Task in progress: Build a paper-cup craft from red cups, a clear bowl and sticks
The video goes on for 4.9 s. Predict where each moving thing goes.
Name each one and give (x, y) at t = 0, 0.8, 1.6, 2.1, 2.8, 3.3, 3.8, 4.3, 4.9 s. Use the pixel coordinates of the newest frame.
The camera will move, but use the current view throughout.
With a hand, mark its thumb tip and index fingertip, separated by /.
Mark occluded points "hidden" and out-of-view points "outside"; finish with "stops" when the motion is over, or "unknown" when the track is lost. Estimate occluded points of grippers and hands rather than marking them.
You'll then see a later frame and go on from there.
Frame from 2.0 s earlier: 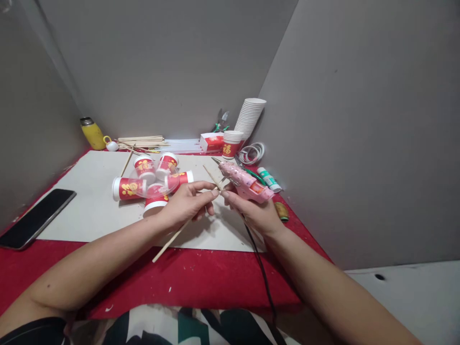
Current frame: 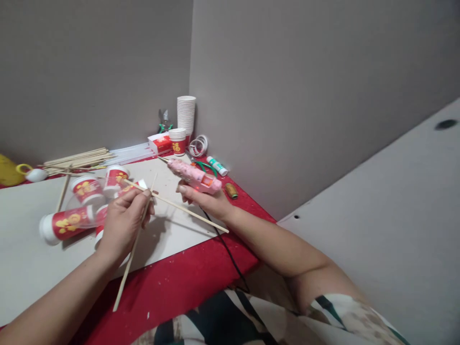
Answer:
pink hot glue gun: (195, 176) (193, 187) (188, 189) (190, 192) (206, 176) (201, 174) (208, 167) (203, 170) (196, 175)
crossed pair of wooden sticks: (151, 194) (139, 194) (142, 196) (151, 201) (155, 206) (169, 214) (150, 201) (102, 241) (135, 236)
left hand: (149, 193)/(148, 210) (142, 189)/(145, 195) (144, 192)/(142, 205) (151, 210)/(157, 207) (158, 203)/(163, 210) (172, 212)/(174, 224) (153, 197)/(160, 201) (101, 245)/(104, 230) (137, 241)/(141, 234)
right hand: (172, 191)/(179, 191) (172, 201)/(165, 189) (168, 208)/(172, 207) (168, 212)/(181, 214) (179, 187)/(177, 186) (175, 190)/(179, 192) (182, 177)/(185, 180) (180, 179)/(187, 183) (174, 185)/(181, 188)

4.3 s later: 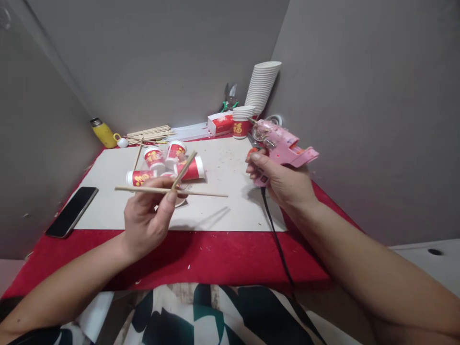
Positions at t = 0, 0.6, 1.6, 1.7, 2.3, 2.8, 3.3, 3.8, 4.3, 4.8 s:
pink hot glue gun: (282, 146) (267, 153) (261, 158) (259, 161) (249, 172) (250, 172) (269, 167) (239, 206) stops
crossed pair of wooden sticks: (174, 190) (194, 197) (180, 175) (179, 174) (175, 175) (175, 174) (179, 183) (184, 189) stops
left hand: (173, 193)/(176, 182) (194, 202)/(199, 197) (182, 173)/(183, 173) (179, 169)/(180, 174) (176, 167)/(177, 176) (173, 166)/(177, 176) (179, 175)/(184, 183) (187, 186)/(187, 189) (190, 183)/(190, 187) (191, 185)/(192, 192)
right hand: (248, 154)/(253, 160) (237, 160)/(242, 166) (234, 165)/(235, 171) (232, 167)/(233, 175) (223, 179)/(230, 182) (224, 182)/(232, 189) (242, 173)/(238, 177) (217, 210)/(224, 209) (219, 209)/(224, 210) (223, 209)/(227, 207)

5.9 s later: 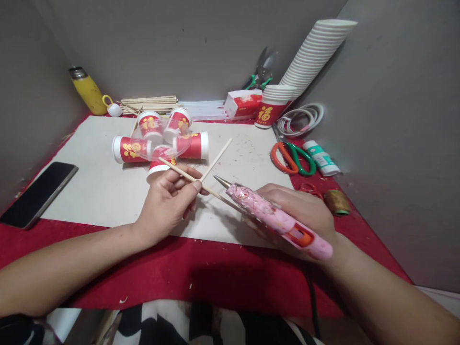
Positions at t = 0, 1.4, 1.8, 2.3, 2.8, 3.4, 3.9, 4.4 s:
pink hot glue gun: (273, 218) (262, 219) (264, 220) (262, 220) (264, 219) (260, 222) stops
right hand: (247, 217)/(252, 215) (239, 219)/(249, 221) (239, 217)/(251, 220) (240, 217)/(253, 224) (240, 214)/(256, 224) (240, 217)/(255, 227) stops

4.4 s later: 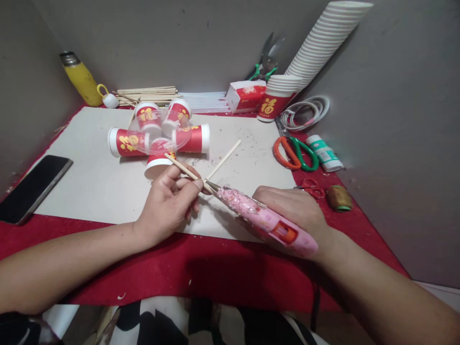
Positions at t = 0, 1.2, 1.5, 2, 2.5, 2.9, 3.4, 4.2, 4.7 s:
pink hot glue gun: (264, 218) (276, 205) (251, 180) (236, 187) (238, 182) stops
left hand: (204, 181)/(197, 180) (205, 179)/(196, 181) (204, 178)/(195, 181) (204, 178)/(197, 182) (212, 192)/(203, 188) (210, 197)/(203, 187) (214, 194)/(202, 190) (215, 198)/(203, 193) (216, 190)/(207, 193)
right hand: (246, 213)/(260, 224) (248, 203)/(267, 212) (243, 189)/(258, 190) (249, 198)/(245, 187) (227, 207)/(221, 199) (230, 208)/(222, 200) (230, 207)/(222, 200) (232, 209)/(222, 205) (225, 212)/(219, 207)

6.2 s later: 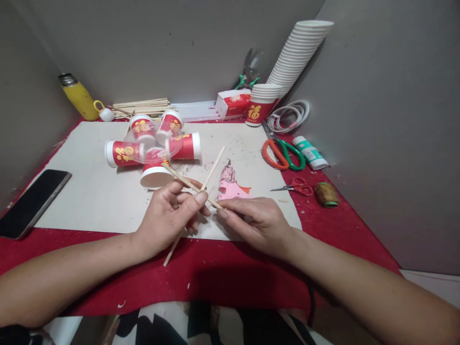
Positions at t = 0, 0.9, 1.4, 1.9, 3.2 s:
left hand: (210, 194)/(202, 193) (206, 198)/(202, 213) (211, 196)/(207, 206) (216, 205)/(209, 202) (210, 190)/(208, 215)

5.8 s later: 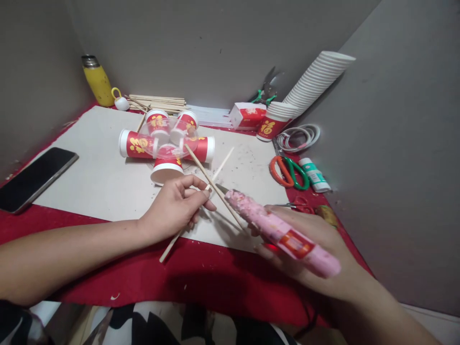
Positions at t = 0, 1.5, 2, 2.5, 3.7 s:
pink hot glue gun: (277, 230) (251, 235) (252, 235) (255, 237) (242, 194)
crossed pair of wooden sticks: (211, 184) (212, 186) (212, 186) (212, 186) (218, 192)
left hand: (211, 193)/(207, 194) (210, 200)/(209, 197) (210, 199)/(208, 196) (211, 200)/(208, 196) (214, 203)/(213, 203)
right hand: (254, 240)/(258, 240) (256, 240)/(256, 247) (255, 239)/(256, 248) (255, 241)/(257, 250) (245, 218)/(247, 205)

